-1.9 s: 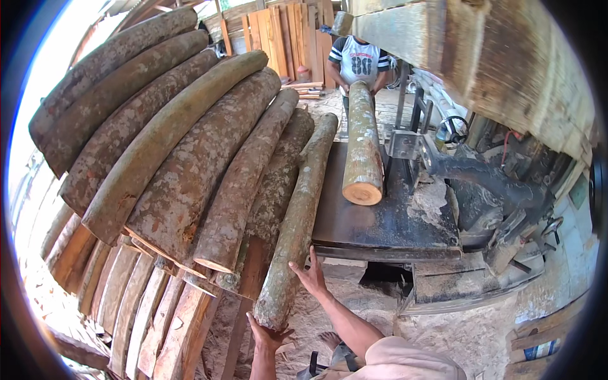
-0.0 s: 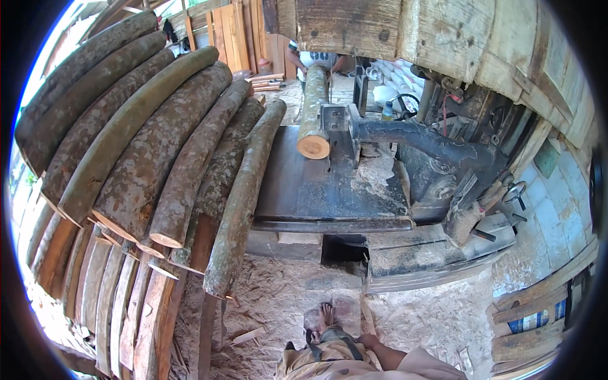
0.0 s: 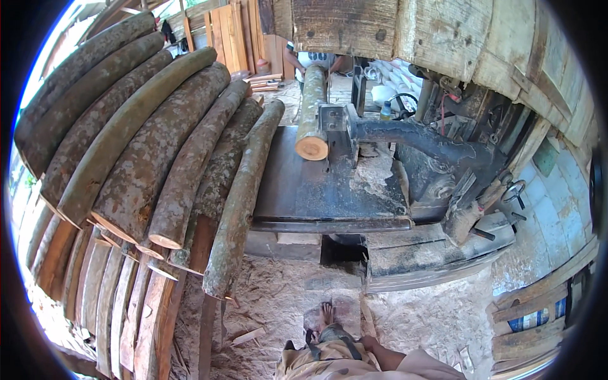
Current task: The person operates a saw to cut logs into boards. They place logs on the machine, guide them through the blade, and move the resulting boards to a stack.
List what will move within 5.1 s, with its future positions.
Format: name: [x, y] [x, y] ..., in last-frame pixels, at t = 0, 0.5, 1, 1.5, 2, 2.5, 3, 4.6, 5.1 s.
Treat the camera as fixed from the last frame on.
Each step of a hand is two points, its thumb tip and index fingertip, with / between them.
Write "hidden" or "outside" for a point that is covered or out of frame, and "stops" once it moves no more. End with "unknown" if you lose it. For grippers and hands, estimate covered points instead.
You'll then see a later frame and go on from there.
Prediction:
thick greenish log with pale lichen: [313, 106] [313, 106] [313, 106] [314, 171] [313, 195] [321, 271] [317, 351] hidden hidden
thin bark offcut: hidden hidden hidden [335, 199] [333, 212] [340, 245] [334, 289] outside hidden
left hand: [267, 356]/[269, 356] [268, 329]/[271, 327] [279, 223]/[283, 230] [282, 230]/[298, 237] [278, 281]/[295, 283] [276, 329]/[295, 327] unknown
right hand: [354, 344]/[357, 343] [349, 323]/[350, 323] [347, 226]/[344, 231] [341, 229]/[324, 233] [341, 280]/[325, 286] [341, 331]/[331, 331] [340, 373]/[331, 368] outside unknown

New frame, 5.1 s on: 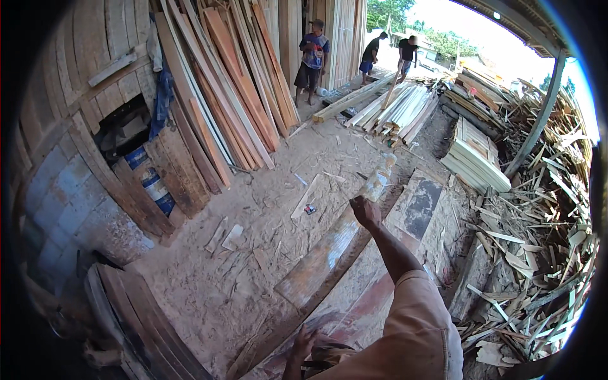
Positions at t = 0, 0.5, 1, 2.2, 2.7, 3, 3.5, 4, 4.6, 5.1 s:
thin bark offcut: [337, 242] [369, 192] stops
left hand: [307, 331]/[308, 327] outside outside unknown
right hand: [351, 204]/[356, 205] [302, 373]/[304, 369] outside unknown

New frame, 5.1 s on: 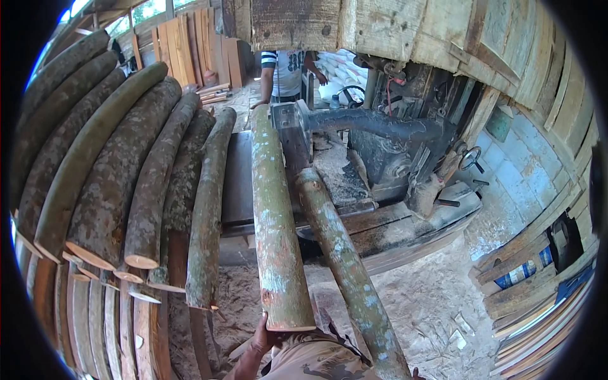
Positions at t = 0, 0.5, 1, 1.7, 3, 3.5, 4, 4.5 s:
thick greenish log with pale lichen: [275, 209] [267, 185] [263, 198] stops
bark-covered slab: [347, 266] [341, 279] [354, 294] [240, 279] [64, 171] hidden hidden hidden
left hand: [264, 314]/[281, 313] [245, 275]/[264, 274] [362, 320]/[369, 320] [289, 369]/[295, 357] [60, 247]/[54, 242] unknown
right hand: [412, 374]/[417, 376] outside outside [343, 366]/[344, 368] [33, 265]/[34, 262] [314, 350]/[317, 351] [346, 333]/[347, 333] [299, 290]/[301, 295]

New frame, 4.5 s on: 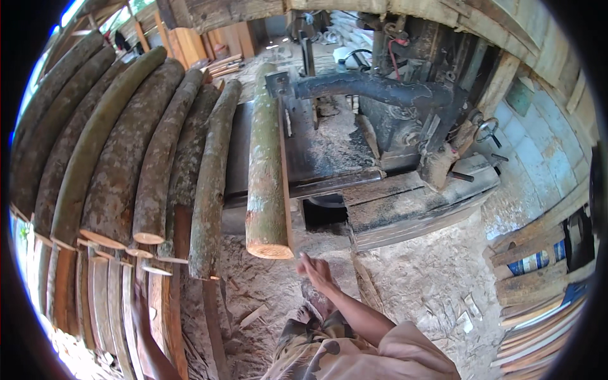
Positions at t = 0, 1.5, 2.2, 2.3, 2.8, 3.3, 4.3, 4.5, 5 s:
right hand: [301, 260]/[304, 264] [407, 373]/[402, 374] [408, 363]/[405, 364] [411, 359]/[407, 360] [409, 357]/[406, 359] [405, 360]/[406, 358] [405, 334]/[404, 331] [380, 360]/[378, 358] [380, 375]/[379, 374]

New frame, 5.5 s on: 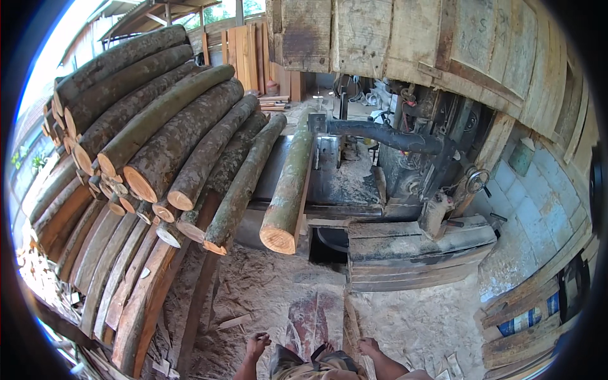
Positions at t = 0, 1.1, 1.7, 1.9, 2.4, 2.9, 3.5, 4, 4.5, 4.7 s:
thick greenish log with pale lichen: [293, 180] [293, 163] [287, 167] stops
stick with blue tip: hidden [450, 218] [450, 218] [450, 218] [448, 219] [445, 220] [414, 240] [315, 180] [334, 225] [401, 251]
left hand: [268, 335]/[267, 335] [277, 235]/[290, 244] [250, 239]/[266, 246] [242, 258]/[250, 268] [295, 278]/[291, 286] [302, 304]/[301, 312] [293, 318]/[296, 324] [241, 343]/[247, 348] [275, 329]/[277, 335] [274, 302]/[273, 310]
right hand: [356, 342]/[356, 343] [317, 236]/[312, 242] [293, 232]/[299, 234] [332, 256]/[341, 260] [450, 238]/[456, 230] [460, 249]/[460, 243] [413, 286]/[423, 272] [320, 215]/[329, 205] [345, 264]/[350, 250] [393, 291]/[404, 281]

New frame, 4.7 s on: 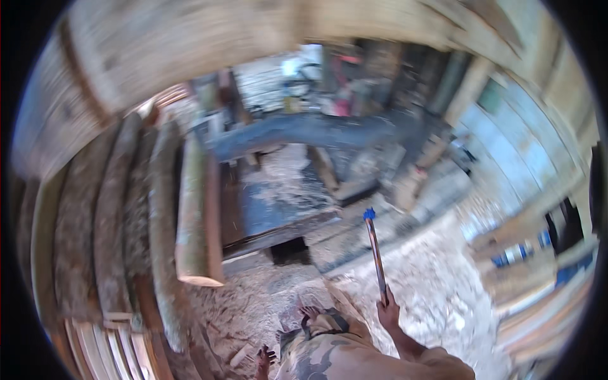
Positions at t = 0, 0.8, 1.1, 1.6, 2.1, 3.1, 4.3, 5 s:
thick greenish log with pale lichen: [198, 204] [198, 204] [198, 204] [198, 204] [198, 204] [230, 198] [273, 332] outside
stick with blue tip: [376, 255] [430, 198] [430, 198] [430, 198] [430, 198] [430, 198] hidden hidden
left hand: [264, 345]/[267, 347] [273, 349]/[276, 350] [274, 371]/[280, 370] outside [268, 359]/[270, 361] [229, 250]/[235, 248] [276, 370]/[280, 356] outside
right hand: [381, 302]/[389, 286] [397, 224]/[398, 204] [338, 337]/[337, 326] [349, 341]/[352, 336] [340, 338]/[341, 337] [290, 248]/[291, 249] [329, 363]/[320, 344] outside

